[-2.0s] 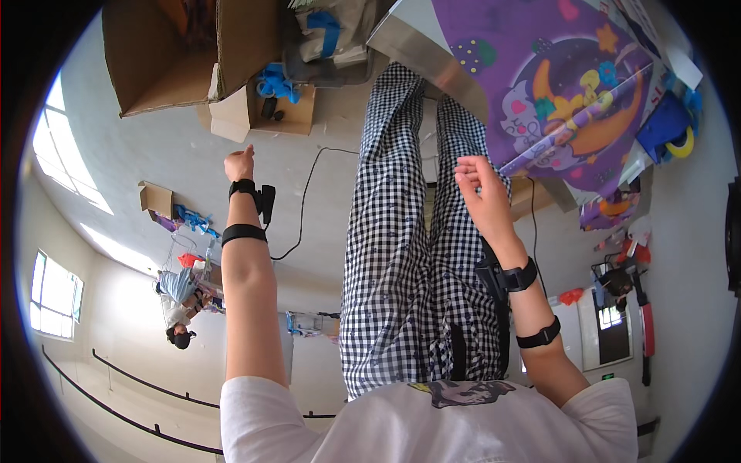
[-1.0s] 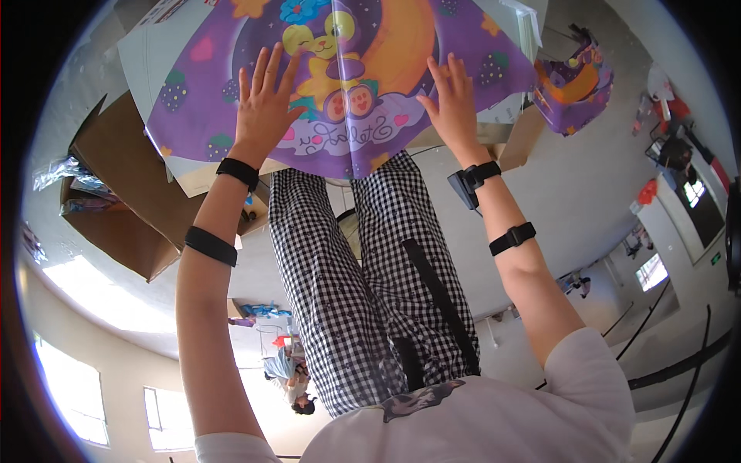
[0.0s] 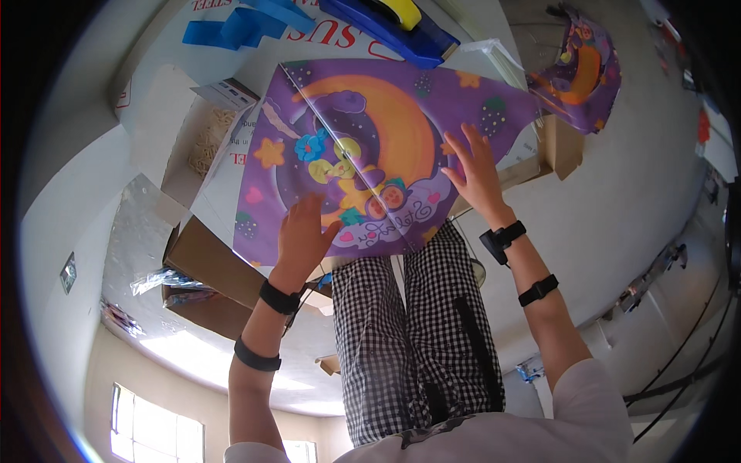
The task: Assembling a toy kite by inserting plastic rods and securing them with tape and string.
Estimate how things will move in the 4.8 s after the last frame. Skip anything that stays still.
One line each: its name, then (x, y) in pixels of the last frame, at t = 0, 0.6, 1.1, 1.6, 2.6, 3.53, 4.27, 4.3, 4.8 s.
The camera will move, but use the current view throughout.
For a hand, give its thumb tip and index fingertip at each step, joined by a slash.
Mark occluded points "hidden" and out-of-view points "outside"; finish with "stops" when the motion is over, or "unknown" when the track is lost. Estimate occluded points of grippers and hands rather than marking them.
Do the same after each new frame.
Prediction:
purple cartoon kite sail: (350, 160) (373, 162) stops
clear tape strip: hidden hidden (433, 36) (478, 90) (499, 154) (390, 200) (383, 151) (384, 150) (386, 146)
left hand: (337, 225)/(321, 193) (387, 125)/(383, 109) (399, 32)/(393, 55) (386, 32)/(384, 51) (400, 56)/(404, 62) (216, 84)/(218, 50) (294, 19)/(300, 7) (304, 17)/(307, 12) (325, 20)/(323, 5)
right hand: (445, 167)/(449, 130) (439, 36)/(442, 39) (441, 40)/(445, 50) (526, 141)/(529, 149) (556, 228)/(557, 232) (476, 268)/(476, 268) (417, 245)/(417, 247) (417, 243)/(417, 245) (434, 238)/(429, 229)

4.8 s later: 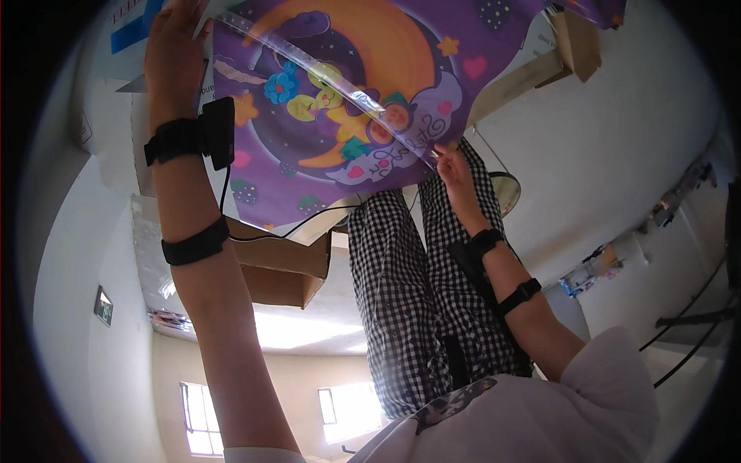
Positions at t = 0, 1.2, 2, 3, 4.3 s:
clear tape strip: (330, 76) (343, 70) (329, 72) (312, 100) (307, 101)
left hand: (189, 0)/outside outside (171, 36)/(181, 25) (165, 13)/(178, 3) (181, 50)/(201, 33)
right hand: (440, 162)/(435, 151) (448, 158)/(448, 149) (427, 166)/(433, 147) (408, 175)/(428, 131) (403, 181)/(431, 132)

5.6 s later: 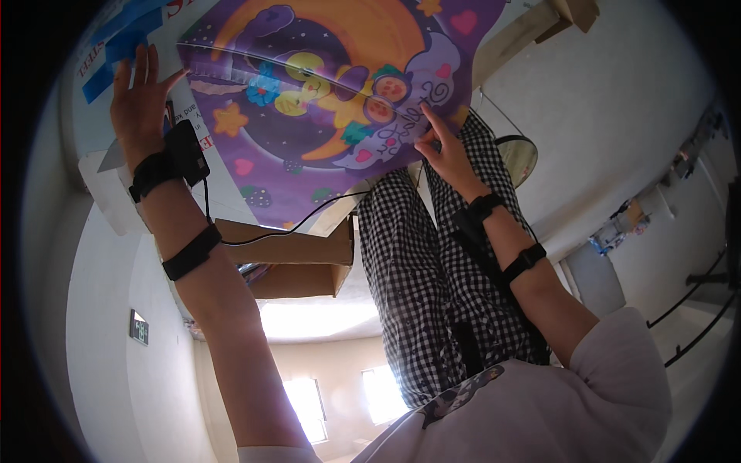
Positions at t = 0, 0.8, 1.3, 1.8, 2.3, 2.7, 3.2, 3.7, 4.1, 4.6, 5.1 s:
clear tape strip: (295, 95) (301, 92) (299, 90) (305, 77) stops
left hand: (128, 65)/(133, 52) (140, 60)/(138, 48) (157, 47)/(146, 41) (163, 59)/(139, 43) (167, 58)/(139, 41) (167, 54)/(141, 35) (162, 57)/(142, 39) (174, 53)/(139, 39) (176, 61)/(142, 36) stops
right hand: (416, 146)/(424, 104) (417, 144)/(429, 104) (421, 135)/(431, 103) (417, 139)/(428, 109) (417, 137)/(424, 108) (413, 138)/(428, 101) (416, 135)/(428, 100) (411, 142)/(429, 100) (417, 135)/(433, 99) stops

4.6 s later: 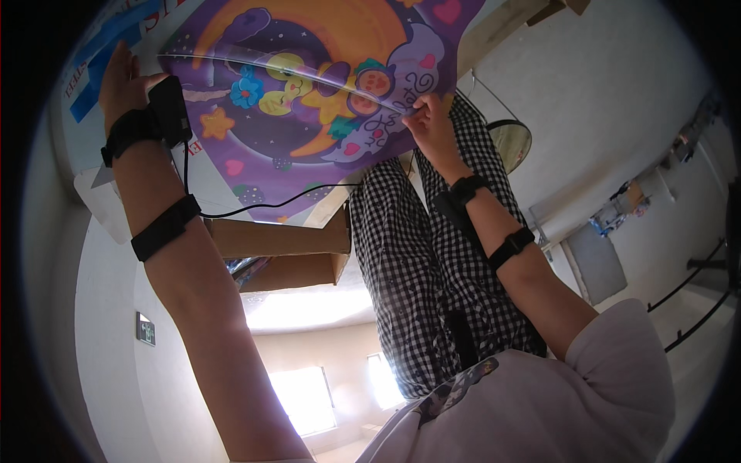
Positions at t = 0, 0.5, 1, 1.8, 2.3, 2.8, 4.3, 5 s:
left hand: (160, 69)/(126, 45) (156, 70)/(126, 48) (155, 66)/(124, 46) (161, 69)/(129, 42) (150, 66)/(127, 48) (131, 59)/(129, 55) (137, 60)/(135, 54) (138, 72)/(137, 52)
right hand: (405, 118)/(414, 98) (403, 122)/(412, 89) (402, 126)/(418, 83) (405, 121)/(419, 85) (405, 119)/(420, 85) (405, 117)/(421, 85) (403, 114)/(423, 83) (404, 112)/(429, 97)

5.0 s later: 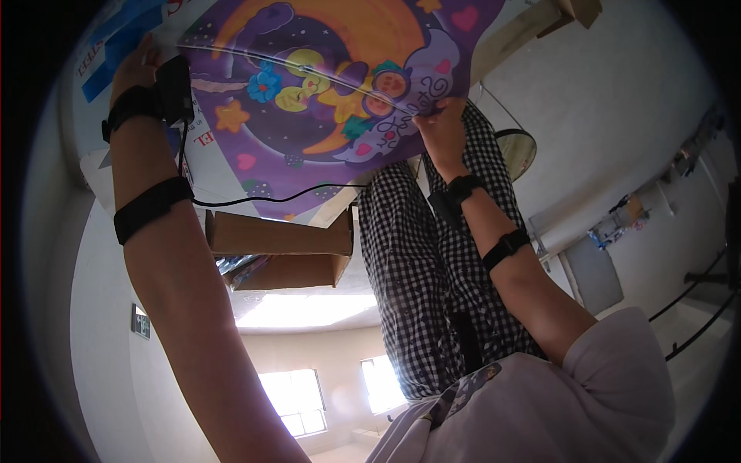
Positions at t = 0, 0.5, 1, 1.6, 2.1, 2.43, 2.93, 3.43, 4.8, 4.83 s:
purple cartoon kite sail: (328, 83) (329, 85) (324, 77) (324, 77) (324, 77) (324, 77) (324, 77) (303, 74) stops
clear tape strip: (298, 66) (297, 66) (288, 61) (258, 50) (258, 48) (259, 46) (251, 47) (249, 45) (254, 52) (255, 51)
thin white plastic rod: (307, 69) (309, 71) (309, 69) (260, 53) (263, 50) (263, 49) (276, 58) (262, 54) (269, 60) (270, 59)
left hand: (153, 59)/(154, 39) (156, 52)/(155, 37) (155, 52)/(157, 38) (151, 34)/(160, 31) (155, 31)/(161, 33) (157, 39)/(163, 30) (162, 34)/(165, 30) (167, 40)/(163, 31) (177, 45)/(172, 43) (178, 47)/(172, 45)
right hand: (415, 117)/(440, 103) (418, 122)/(440, 121) (402, 87)/(417, 83) (265, 56)/(269, 50) (267, 55)/(267, 50) (267, 51)/(265, 50) (226, 42)/(227, 42) (197, 32)/(191, 35) (211, 16)/(216, 4) (212, 15)/(216, 2)

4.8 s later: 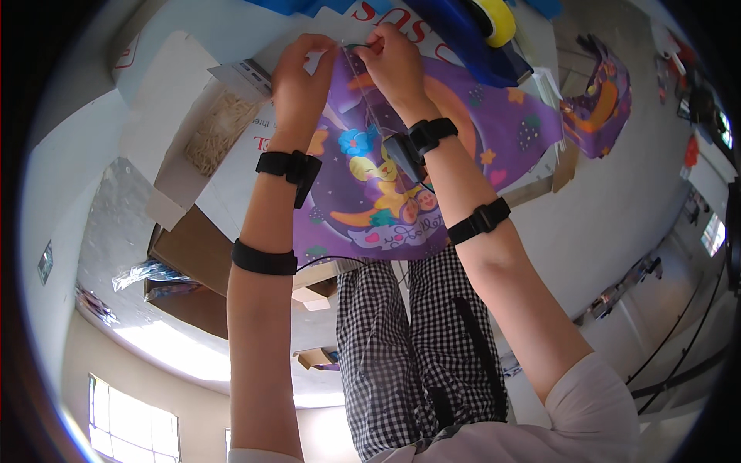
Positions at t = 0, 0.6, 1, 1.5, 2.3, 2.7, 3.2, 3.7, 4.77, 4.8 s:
clear tape strip: (370, 111) (365, 112) (368, 112) (373, 110) (380, 121) (381, 122) (379, 122) stops
left hand: (334, 50)/(331, 43) (334, 69)/(338, 60) (333, 55)/(332, 40) (328, 57)/(336, 27) (332, 91)/(332, 74) (331, 91)/(330, 77) (331, 91)/(331, 73) (330, 92)/(329, 71) (375, 157)/(348, 121) (373, 154)/(338, 115)
right hand: (360, 50)/(372, 44) (354, 51)/(365, 45) (361, 40)/(368, 35) (339, 35)/(344, 24) (340, 53)/(339, 45) (350, 66)/(349, 58) (355, 67)/(353, 63) (381, 96)/(381, 94) (363, 113)/(350, 105) (359, 116)/(346, 108)

